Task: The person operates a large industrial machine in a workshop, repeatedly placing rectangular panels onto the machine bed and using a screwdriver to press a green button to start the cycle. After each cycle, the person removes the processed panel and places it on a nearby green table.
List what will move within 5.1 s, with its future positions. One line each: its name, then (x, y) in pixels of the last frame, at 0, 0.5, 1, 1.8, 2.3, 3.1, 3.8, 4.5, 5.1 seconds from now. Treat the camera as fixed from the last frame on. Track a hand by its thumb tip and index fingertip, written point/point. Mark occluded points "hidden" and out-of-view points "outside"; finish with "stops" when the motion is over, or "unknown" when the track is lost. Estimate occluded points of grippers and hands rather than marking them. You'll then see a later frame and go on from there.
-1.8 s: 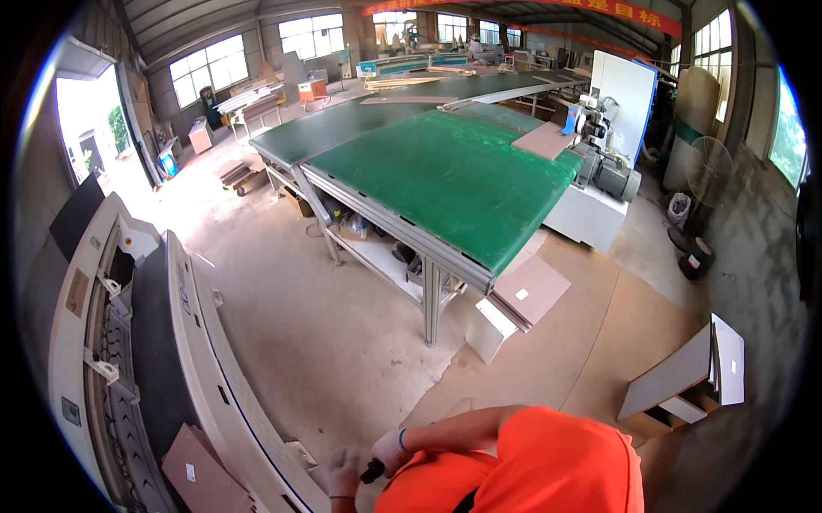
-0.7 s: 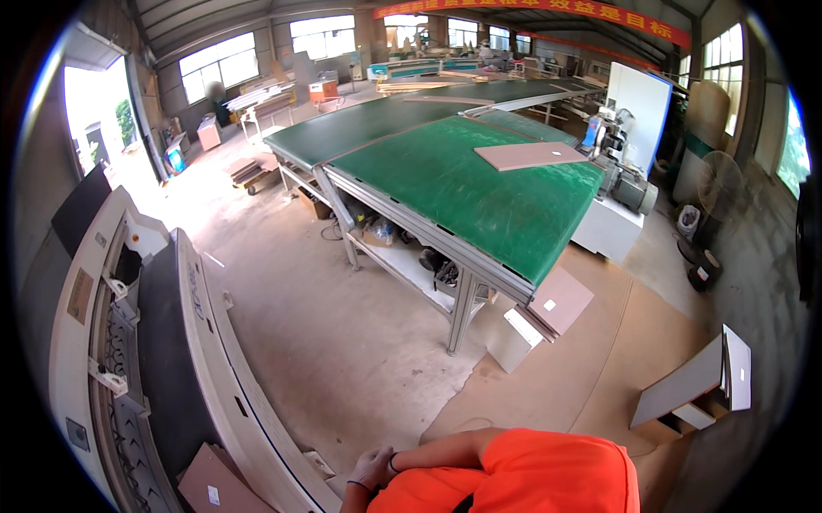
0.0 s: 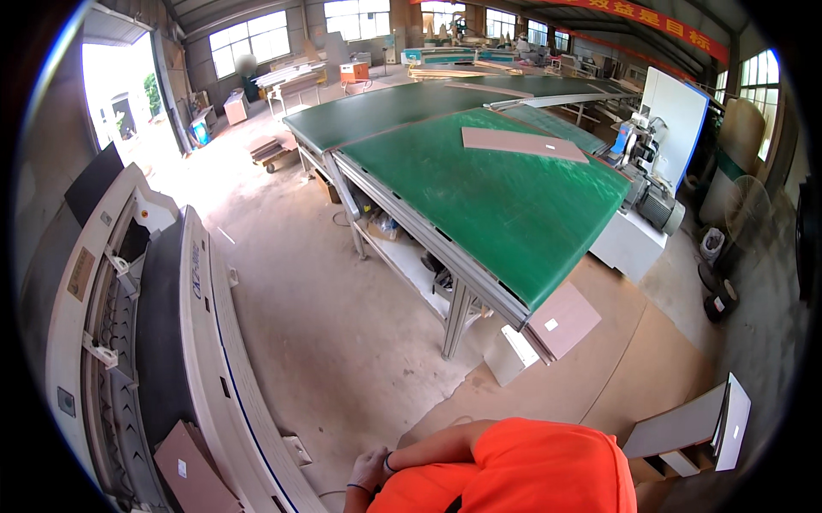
left hand: (381, 447)/(390, 454) (375, 504)/(366, 492) outside unknown
right hand: (384, 481)/(383, 473) outside outside outside outside outside outside unknown

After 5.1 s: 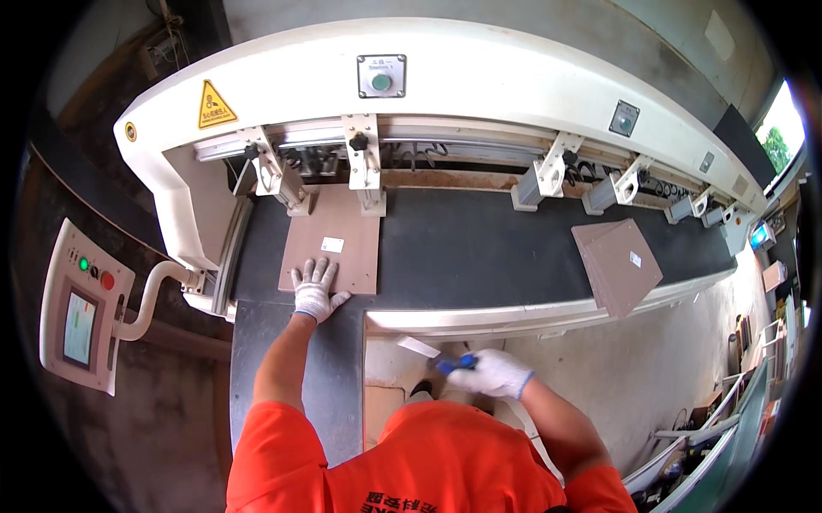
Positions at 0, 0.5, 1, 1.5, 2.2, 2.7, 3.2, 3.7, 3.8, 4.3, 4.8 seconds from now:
blue and black air blow gun: (447, 364) (467, 364) (473, 373) (454, 394) (452, 448) (449, 461) (450, 428) (447, 404) (447, 403) (457, 400) (464, 400)
left hand: (348, 295)/(332, 263) (377, 269)/(354, 240) (376, 265)/(360, 241) (378, 265)/(360, 240) (360, 312)/(340, 289) (330, 289)/(309, 275) (323, 293)/(308, 278) (376, 294)/(364, 272) stops
right hand: (459, 368)/(470, 371) (472, 372)/(484, 378) (466, 387)/(477, 394) (449, 408)/(461, 408) (445, 460)/(450, 459) (439, 474)/(447, 472) (441, 440)/(451, 440) (440, 415)/(452, 416) (440, 415)/(453, 416) (446, 412)/(457, 412) (456, 411)/(466, 411)

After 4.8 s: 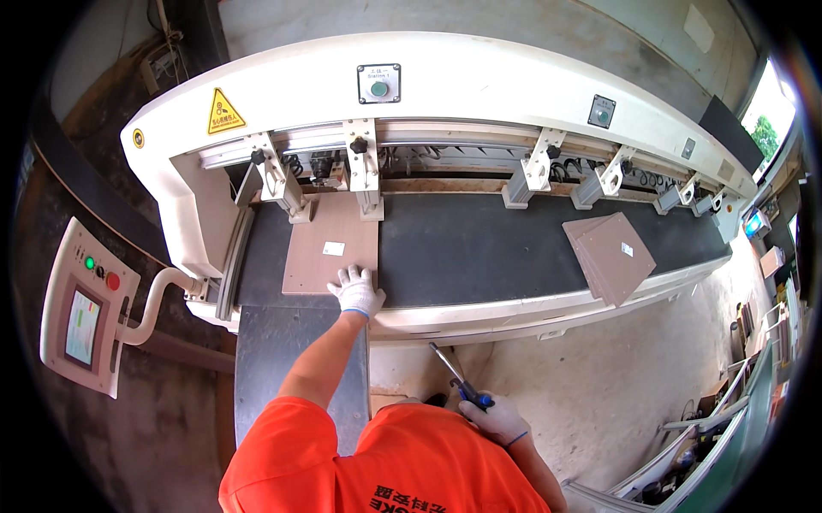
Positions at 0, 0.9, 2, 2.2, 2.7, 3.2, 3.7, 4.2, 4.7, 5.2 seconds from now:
blue and black air blow gun: (470, 392) (462, 382) (417, 154) (416, 217) (525, 399) (486, 439) (485, 439) (466, 429) (459, 434) (470, 435)
pinkish-brown panel with white label: (333, 245) (337, 251) (339, 230) (338, 232) (337, 235) hidden hidden hidden hidden (377, 232)
left hand: (380, 294)/(366, 273) (377, 306)/(366, 287) (338, 273)/(326, 253) (340, 276)/(332, 257) (358, 277)/(351, 257) (396, 266)/(387, 247) (409, 275)/(405, 254) (406, 268)/(399, 247) (389, 261)/(374, 244) (389, 262)/(373, 246)
right hand: (463, 404)/(472, 405) (454, 394)/(464, 398) (412, 171)/(432, 180) (413, 233)/(436, 239) (512, 398)/(508, 410) (472, 457)/(479, 450) (472, 455)/(478, 450) (457, 449)/(463, 441) (453, 456)/(455, 449) (460, 450)/(465, 450)

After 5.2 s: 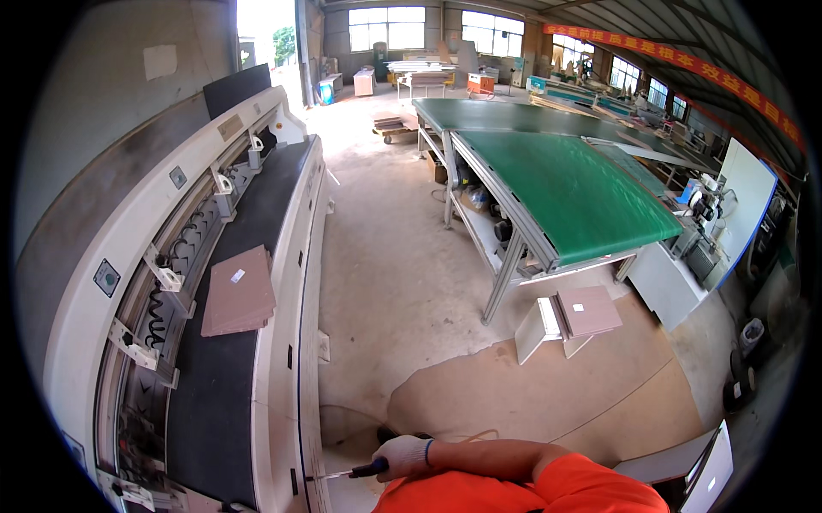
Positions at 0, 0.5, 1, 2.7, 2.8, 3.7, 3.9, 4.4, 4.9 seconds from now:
blue and black air blow gun: (367, 469) (370, 472) (367, 476) (321, 445) (321, 443) (272, 417) (269, 385) (254, 263) (307, 293)
pinkish-brown panel with white label: (199, 503) (203, 508) (202, 509) outside outside (230, 454) (245, 424) (234, 307) (232, 292)
left hand: (226, 501)/(212, 510) (226, 501)/(212, 510) (227, 499)/(213, 508) (228, 498)/(211, 502) (229, 498)/(212, 501) (279, 449)/(255, 452) (261, 482)/(255, 500) (245, 345)/(247, 356) (259, 374)/(267, 378)
right hand: (382, 479)/(387, 471) (388, 482)/(392, 473) (385, 484)/(387, 476) (328, 457)/(341, 453) (329, 454)/(341, 451) (267, 417)/(281, 427) (269, 389)/(277, 397) (253, 268)/(257, 269) (306, 297)/(318, 295)

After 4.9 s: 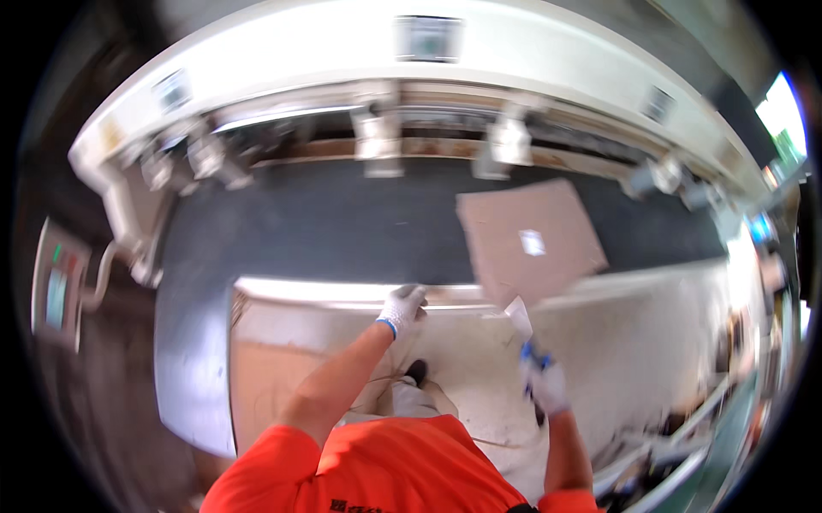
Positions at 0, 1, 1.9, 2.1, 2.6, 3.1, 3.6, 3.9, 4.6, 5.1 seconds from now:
blue and black air blow gun: (530, 358) (244, 480) (308, 452) (360, 437) (365, 398) (281, 259) (215, 177) (254, 314) hidden hidden
pinkish-brown panel with white label: hidden outside (171, 441) (169, 404) (158, 297) (147, 221) (179, 206) hidden hidden hidden
left hand: (425, 285)/(425, 290) outside (206, 444)/(205, 436) (213, 377)/(214, 366) (245, 316)/(224, 294) (243, 271)/(228, 247) (245, 274)/(230, 246) (241, 276)/(229, 248) (323, 286)/(319, 254) (326, 289)/(322, 257)
right hand: (525, 358)/(526, 374) (253, 491)/(256, 487) (311, 468)/(316, 460) (357, 452)/(360, 446) (359, 415)/(363, 412) (266, 271)/(291, 264) (208, 189)/(226, 187) (240, 331)/(250, 325) (289, 393)/(302, 389) (281, 403)/(293, 399)

